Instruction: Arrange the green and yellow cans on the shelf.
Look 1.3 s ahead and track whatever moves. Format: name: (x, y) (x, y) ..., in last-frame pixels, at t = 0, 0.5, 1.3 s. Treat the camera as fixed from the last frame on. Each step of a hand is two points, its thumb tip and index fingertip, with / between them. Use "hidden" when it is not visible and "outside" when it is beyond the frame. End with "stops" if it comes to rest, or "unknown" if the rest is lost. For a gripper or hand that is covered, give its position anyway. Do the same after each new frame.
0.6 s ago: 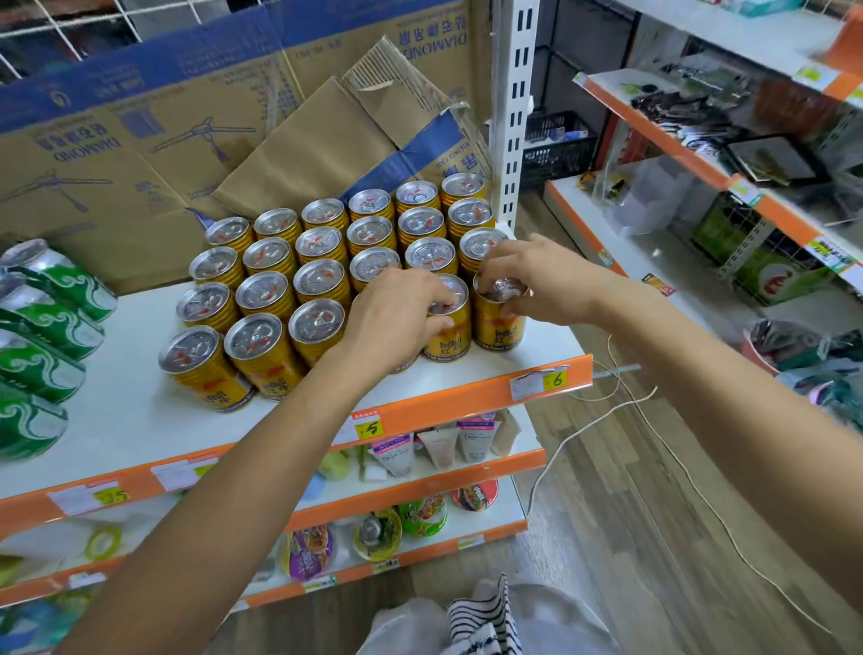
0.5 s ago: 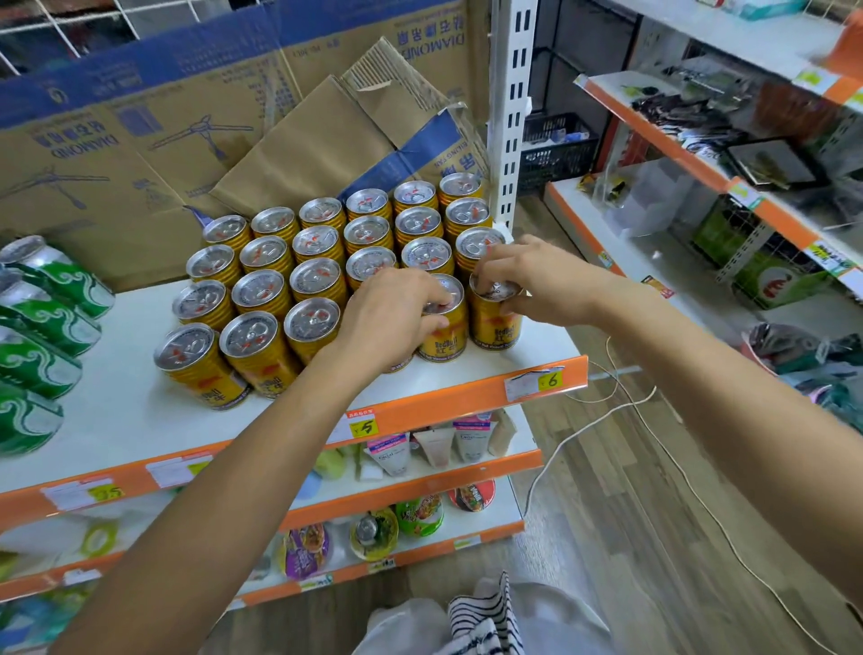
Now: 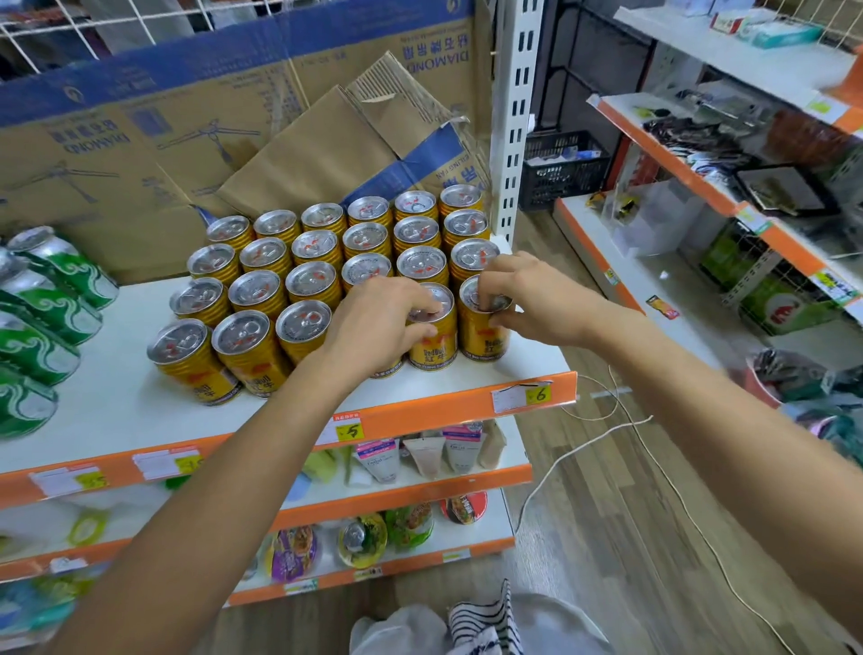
left hand: (435, 326)/(436, 303) (437, 323)/(437, 299) (293, 321)/(293, 301)
right hand: (493, 320)/(488, 306) (487, 333)/(487, 247) (383, 320)/(357, 272)

